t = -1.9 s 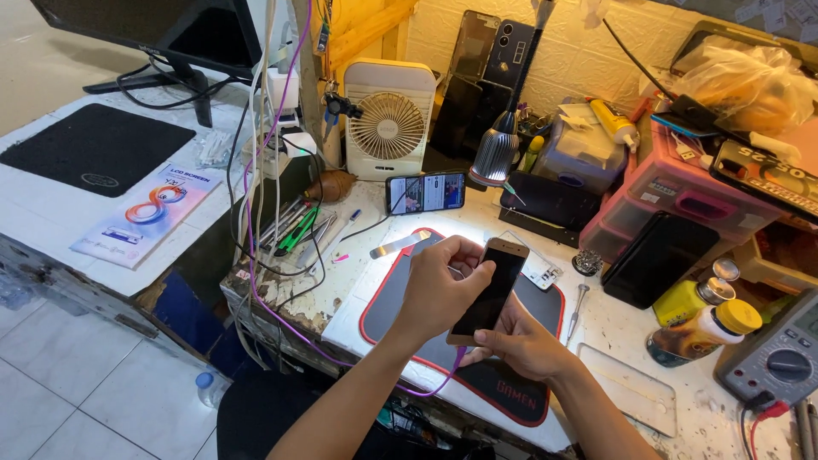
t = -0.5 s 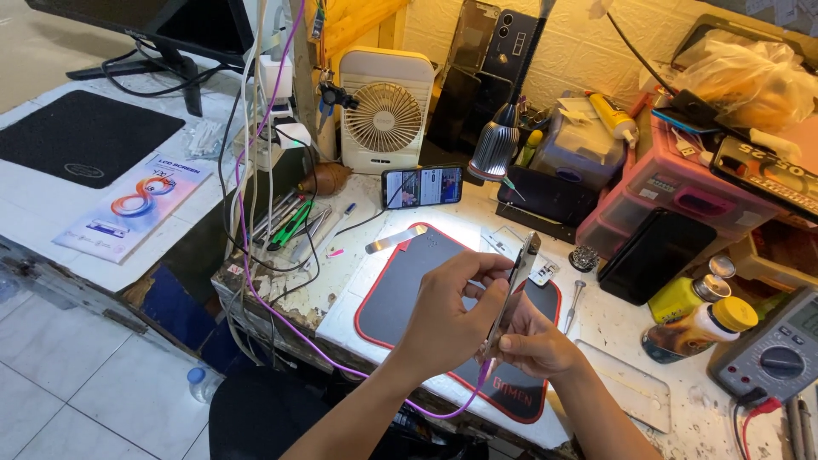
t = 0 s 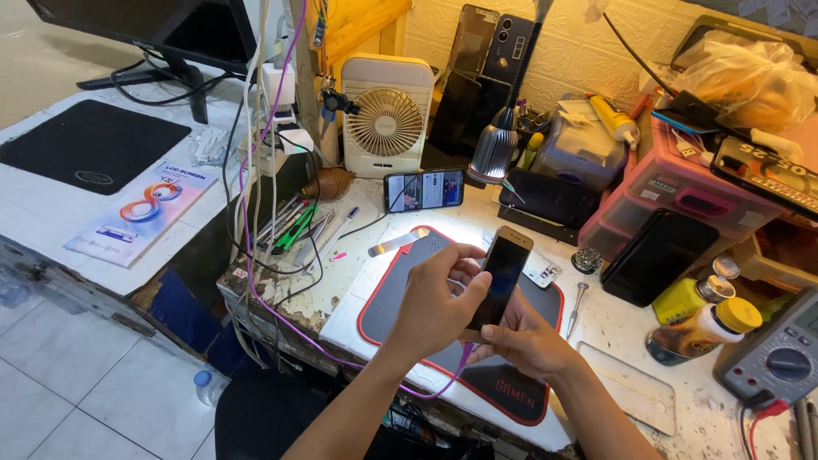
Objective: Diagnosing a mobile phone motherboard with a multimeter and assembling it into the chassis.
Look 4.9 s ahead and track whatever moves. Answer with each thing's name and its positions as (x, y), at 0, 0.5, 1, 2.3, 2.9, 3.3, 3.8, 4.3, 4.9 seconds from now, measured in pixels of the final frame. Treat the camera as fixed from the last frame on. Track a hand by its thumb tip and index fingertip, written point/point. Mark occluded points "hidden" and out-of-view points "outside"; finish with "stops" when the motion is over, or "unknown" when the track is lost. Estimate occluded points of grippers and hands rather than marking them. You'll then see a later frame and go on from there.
gold smartphone with exposed motherboard: (497, 285) (478, 280) (476, 280) (386, 279) (384, 282) (381, 282) (376, 281) (364, 280) (439, 299)
black phone battery: hidden hidden hidden (395, 273) (394, 277) (390, 276) (385, 275) (374, 275) (448, 300)
left hand: (485, 274)/(485, 259) (451, 261)/(473, 264) (451, 273)/(464, 265) (357, 275)/(418, 235) (351, 278)/(409, 240) (349, 275)/(402, 240) (344, 270)/(395, 236) (329, 266)/(391, 237) (413, 274)/(459, 269)
right hand: (482, 331)/(478, 267) (468, 321)/(471, 274) (467, 321)/(470, 280) (398, 361)/(416, 352) (398, 356)/(408, 348) (397, 360)/(404, 344) (398, 360)/(401, 339) (371, 397)/(369, 360) (471, 277)/(471, 261)

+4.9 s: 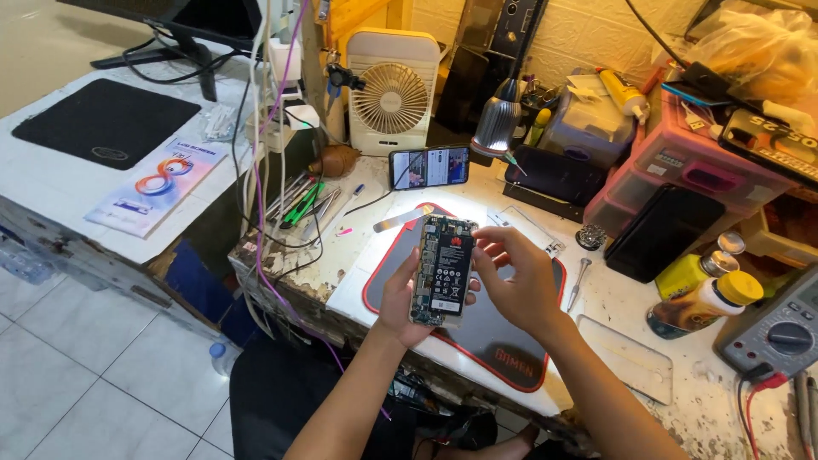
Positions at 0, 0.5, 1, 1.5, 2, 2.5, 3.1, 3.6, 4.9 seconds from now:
gold smartphone with exposed motherboard: (441, 271) (450, 283) (456, 286) (460, 283) (451, 282) (452, 285) (448, 289) (448, 288) (433, 275)
black phone battery: (450, 272) (452, 289) (456, 292) (461, 294) (528, 274) (492, 281) stops
left hand: (416, 247)/(461, 242) (432, 257)/(468, 260) (443, 265)/(475, 272) (447, 261)/(478, 269) (435, 252)/(470, 262) (436, 254)/(469, 262) (434, 256)/(468, 266) (432, 256)/(466, 267) (413, 250)/(447, 256)
right hand: (472, 249)/(472, 234) (484, 271)/(484, 254) (485, 267)/(485, 263) (484, 269)/(486, 265) (545, 228)/(544, 225) (512, 248)/(514, 245) (507, 265)/(503, 255) (505, 262)/(501, 256) (500, 260)/(493, 264)

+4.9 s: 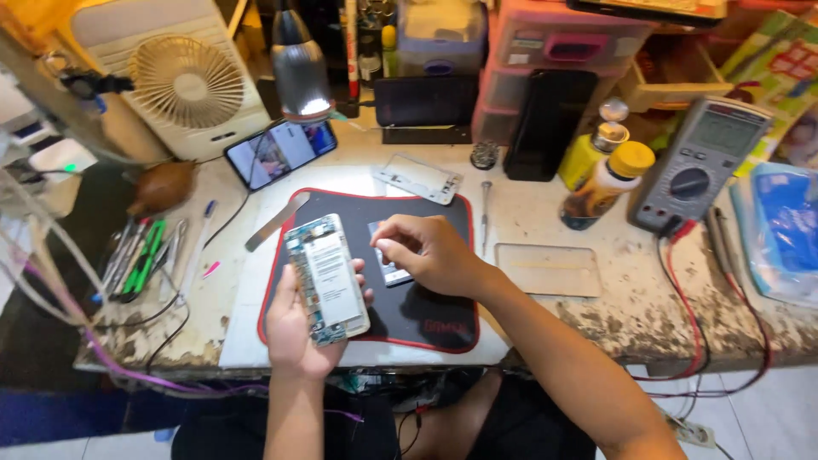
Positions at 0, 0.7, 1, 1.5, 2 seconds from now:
gold phone back cover: (547, 270) (547, 270) (535, 301) (536, 296) (544, 280)
right hand: (380, 241)/(375, 247) (498, 308)/(502, 292) (515, 347)/(548, 363) (528, 326)/(524, 318) (567, 310)/(558, 301)

